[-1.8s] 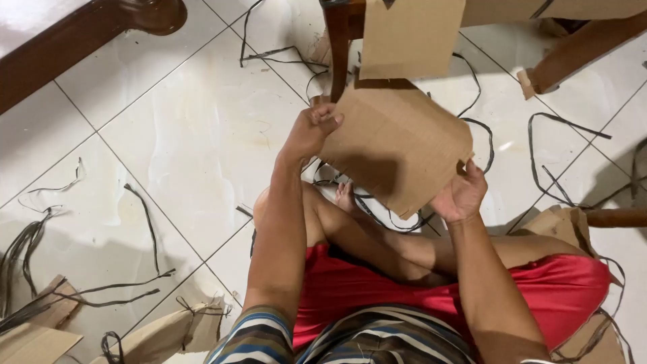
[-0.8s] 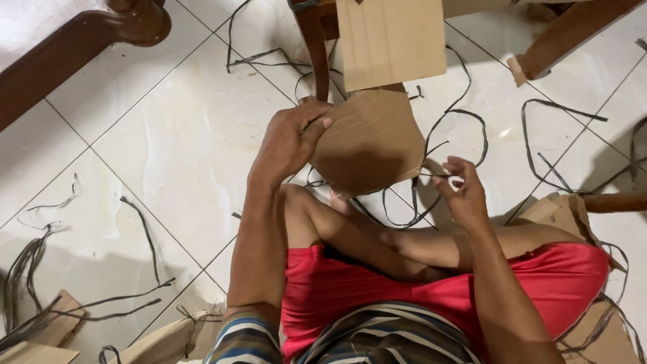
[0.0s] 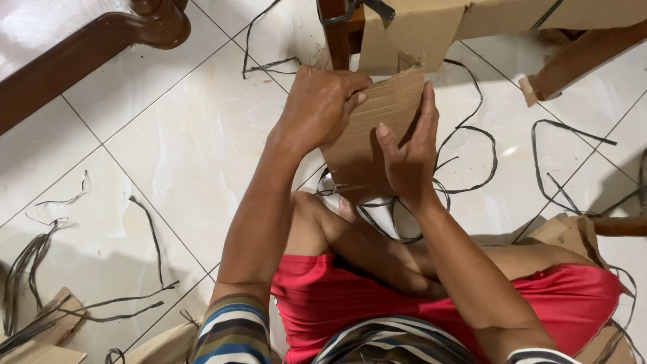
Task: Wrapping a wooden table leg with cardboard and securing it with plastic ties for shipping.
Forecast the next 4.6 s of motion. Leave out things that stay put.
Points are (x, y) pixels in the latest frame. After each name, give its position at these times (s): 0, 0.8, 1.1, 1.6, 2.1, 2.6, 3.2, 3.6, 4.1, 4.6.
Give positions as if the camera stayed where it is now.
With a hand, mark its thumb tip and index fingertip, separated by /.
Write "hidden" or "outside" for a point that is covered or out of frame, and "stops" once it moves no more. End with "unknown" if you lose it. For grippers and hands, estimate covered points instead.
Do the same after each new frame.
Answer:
creased brown cardboard sheet: (372, 136) (367, 88) (371, 82) (348, 79) (337, 71) (336, 70) (347, 97) (397, 140) (482, 136) (465, 124)
left hand: (363, 93)/(360, 101) (346, 73)/(351, 64) (345, 68)/(349, 58) (341, 66)/(289, 54) (377, 65)/(294, 37) (358, 60)/(323, 29) (351, 84)/(313, 39) (331, 91)/(327, 99) (392, 159)/(383, 159) (384, 137)/(380, 142)
right hand: (382, 125)/(431, 86) (393, 66)/(397, 62) (393, 65)/(394, 61) (386, 69)/(386, 63) (382, 65)/(369, 72) (351, 57)/(338, 59) (357, 121)/(352, 118) (429, 153)/(424, 141) (516, 161)/(516, 149) (488, 161)/(486, 151)

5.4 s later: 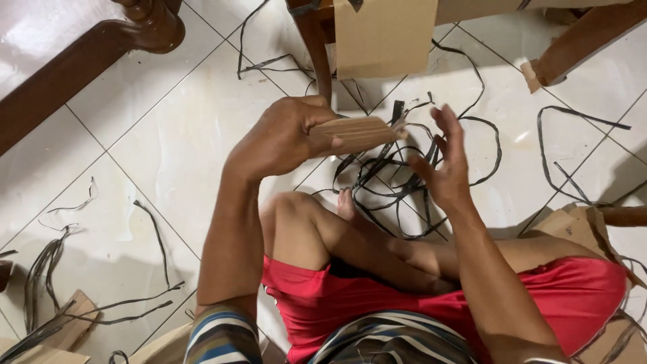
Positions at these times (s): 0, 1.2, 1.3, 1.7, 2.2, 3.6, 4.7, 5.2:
creased brown cardboard sheet: (356, 133) (320, 49) (323, 48) (334, 48) (335, 48) (348, 63) (427, 118) (452, 145)
left hand: (341, 143)/(331, 147) (349, 60)/(272, 15) (352, 57)/(278, 11) (348, 53)/(301, 11) (348, 53)/(319, 8) (306, 39)/(324, 32) (388, 93)/(405, 104) (406, 117)/(425, 124)
right hand: (403, 155)/(446, 106) (342, 67)/(341, 80) (340, 61)/(339, 72) (352, 64)/(355, 66) (340, 60)/(341, 72) (328, 105)/(331, 92) (403, 147)/(417, 139) (426, 173)/(433, 205)

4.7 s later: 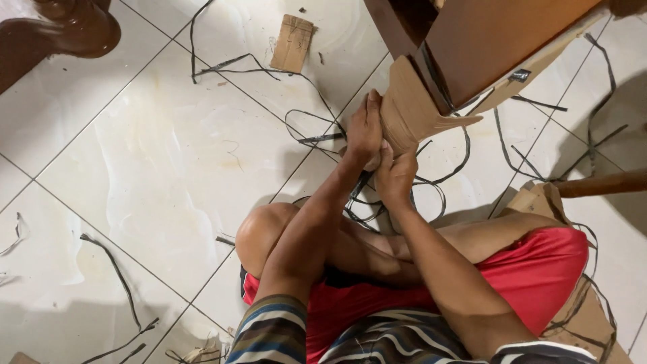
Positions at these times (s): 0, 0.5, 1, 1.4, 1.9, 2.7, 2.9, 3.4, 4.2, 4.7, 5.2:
creased brown cardboard sheet: (409, 111) (433, 136) (431, 139) (430, 143) (427, 144) (425, 141) (424, 139) (419, 137) (426, 142) (437, 139) (434, 132)
thin black plastic tie: (288, 119) (288, 119) (288, 119) (288, 119) (288, 119) (288, 119) (288, 119) (288, 119) (288, 119) (288, 119) (352, 129)
left hand: (371, 89)/(385, 99) (391, 112)/(405, 117) (392, 121)/(403, 135) (387, 130)/(391, 144) (383, 126)/(392, 144) (385, 117)/(400, 137) (386, 115)/(401, 136) (398, 116)/(401, 133) (419, 107)/(408, 122) (410, 100)/(420, 130) (405, 93)/(413, 131)
right hand: (388, 142)/(399, 133) (409, 165)/(418, 196) (407, 165)/(433, 148) (400, 163)/(409, 157) (393, 173)/(407, 181) (406, 171)/(414, 182) (406, 167)/(417, 171) (406, 174)/(418, 183) (404, 179)/(417, 183) (414, 167)/(414, 171) (415, 138)/(416, 141)

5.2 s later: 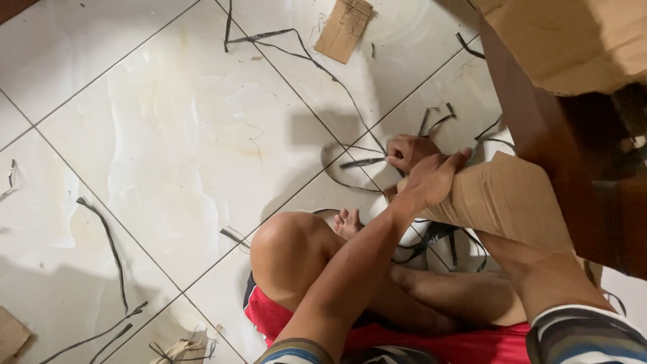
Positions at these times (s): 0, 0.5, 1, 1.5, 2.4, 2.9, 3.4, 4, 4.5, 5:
creased brown cardboard sheet: (490, 200) (498, 191) (472, 209) (442, 202) (470, 223) (489, 248) (473, 202) (487, 214) (481, 220) (477, 236)
thin black plastic tie: (384, 154) (429, 125) (597, 308) (570, 270) (489, 274) (435, 164) (429, 179) (424, 228) (414, 210) (413, 231)
left hand: (468, 147)/(462, 186) (472, 145)/(461, 157) (447, 163)/(455, 154) (433, 167)/(421, 148) (460, 159)/(450, 156) (469, 187)/(465, 189) (447, 162)/(445, 159) (433, 172)/(450, 164) (415, 190)/(406, 201) (420, 201)/(421, 217)
right hand: (448, 169)/(448, 173) (519, 204)/(518, 209) (624, 321)/(615, 318) (569, 264)/(569, 247) (482, 229)/(473, 241) (480, 192)/(465, 194) (467, 235)/(457, 224) (432, 227)/(431, 214) (415, 216)/(408, 221) (380, 227)/(383, 232)

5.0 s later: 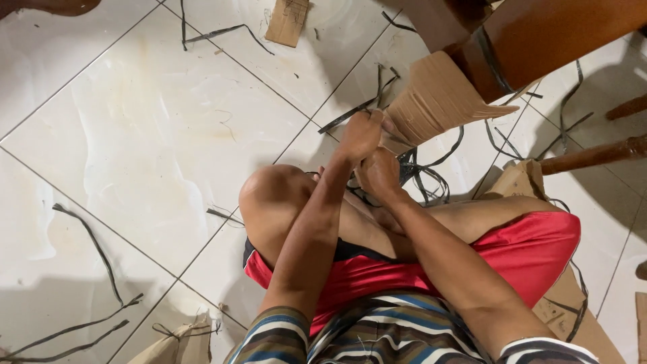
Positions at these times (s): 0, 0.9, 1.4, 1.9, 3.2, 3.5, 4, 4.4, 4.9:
thin black plastic tie: (384, 136) (381, 125) (382, 125) (380, 134) (380, 129) (381, 133) (393, 133) (393, 130) (398, 133)
left hand: (384, 111)/(389, 133) (384, 139)/(373, 146) (379, 137)/(379, 136) (381, 130)/(376, 141) (384, 132)/(380, 131) (378, 132)/(377, 128) (385, 122)/(375, 128) (374, 107)/(372, 118) (373, 73)/(373, 93)
right hand: (359, 159)/(362, 166) (377, 133)/(369, 124) (388, 132)/(382, 133) (382, 154)/(390, 154) (392, 140)/(385, 136) (385, 135)/(389, 133) (412, 150)/(419, 157) (410, 155)/(418, 156) (418, 159)/(425, 164)

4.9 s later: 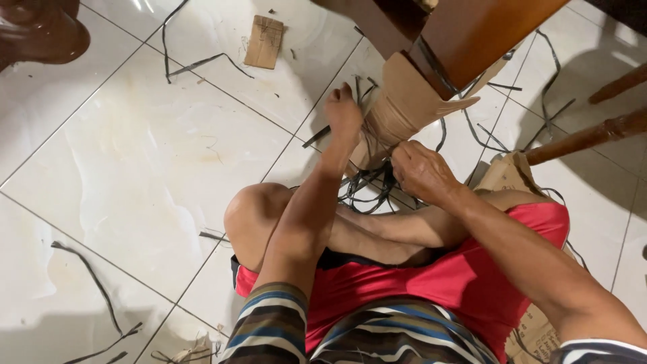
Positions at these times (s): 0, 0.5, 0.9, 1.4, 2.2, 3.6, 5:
left hand: (343, 85)/(345, 104) (375, 113)/(364, 130) (378, 139)/(375, 141) (376, 138)/(382, 141) (381, 137)/(382, 139) (370, 136)/(366, 141) (363, 153)/(364, 158)
right hand: (396, 162)/(403, 166) (397, 145)/(386, 156) (395, 145)/(394, 149) (388, 149)/(388, 150) (381, 147)/(378, 163) (387, 158)/(381, 171) (394, 161)/(386, 171)

